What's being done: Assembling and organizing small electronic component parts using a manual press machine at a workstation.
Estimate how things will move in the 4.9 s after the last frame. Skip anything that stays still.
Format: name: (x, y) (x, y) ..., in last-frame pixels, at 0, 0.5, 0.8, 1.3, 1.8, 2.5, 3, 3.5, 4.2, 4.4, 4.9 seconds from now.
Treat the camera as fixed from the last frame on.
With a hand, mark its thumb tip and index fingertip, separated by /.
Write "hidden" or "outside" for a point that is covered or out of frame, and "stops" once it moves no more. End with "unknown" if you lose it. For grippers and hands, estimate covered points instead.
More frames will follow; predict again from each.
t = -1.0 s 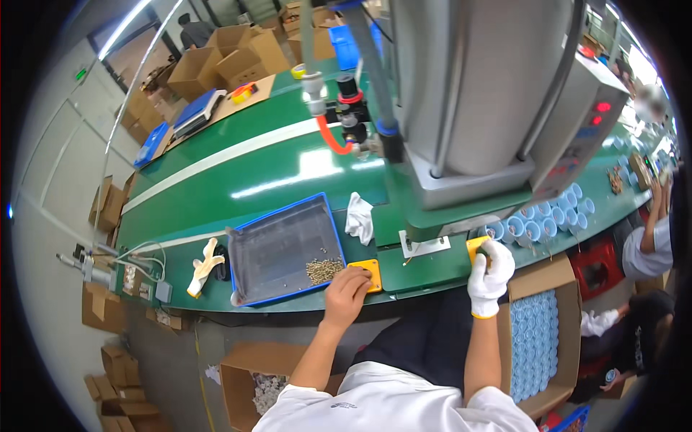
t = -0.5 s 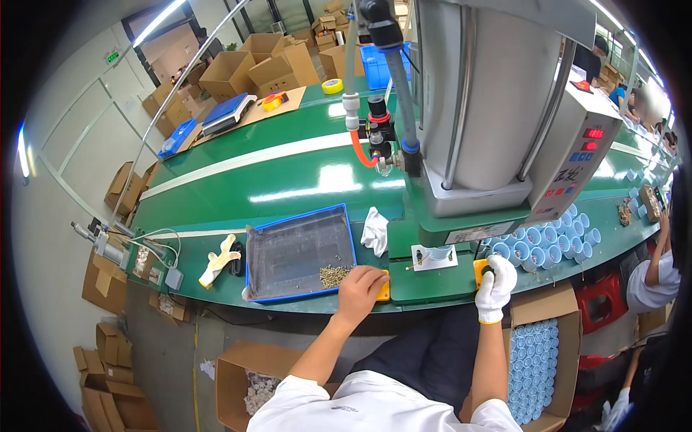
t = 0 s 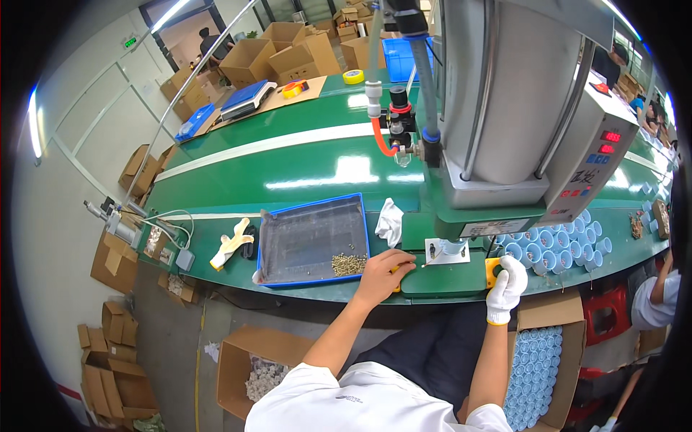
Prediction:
light blue plastic cup housing with wires: (447, 247) (447, 247) (447, 247) (447, 247) (447, 247) (447, 247) (447, 247) (454, 231) hidden hidden hidden
left hand: (413, 266)/(412, 260) (406, 245)/(402, 240) (442, 223)/(440, 207) (453, 232)/(445, 225) (379, 273)/(376, 265) (349, 246)/(349, 237) (351, 251)/(348, 247) (351, 253)/(348, 248) (351, 254)/(349, 249) (347, 256)/(345, 252) (344, 259)/(344, 252)
right hand: (503, 271)/(503, 261) (498, 266)/(499, 258) (502, 268)/(502, 260) (502, 268)/(503, 261) (493, 275)/(496, 270) (494, 275)/(502, 264) (500, 271)/(505, 264) (442, 243)/(471, 221) (508, 179)/(510, 179) (529, 193)/(530, 189) (535, 274)/(543, 276)

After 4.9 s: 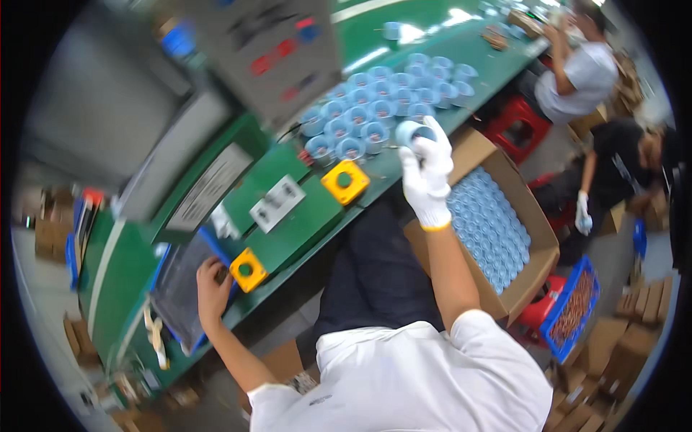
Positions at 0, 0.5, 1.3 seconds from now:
light blue plastic cup housing with wires: (414, 135) (271, 197) (263, 194)
left hand: (228, 272)/(223, 266) (237, 269)/(233, 266) (250, 275)/(249, 268)
right hand: (397, 153)/(408, 148) (262, 217)/(257, 171) (349, 187)/(346, 178)

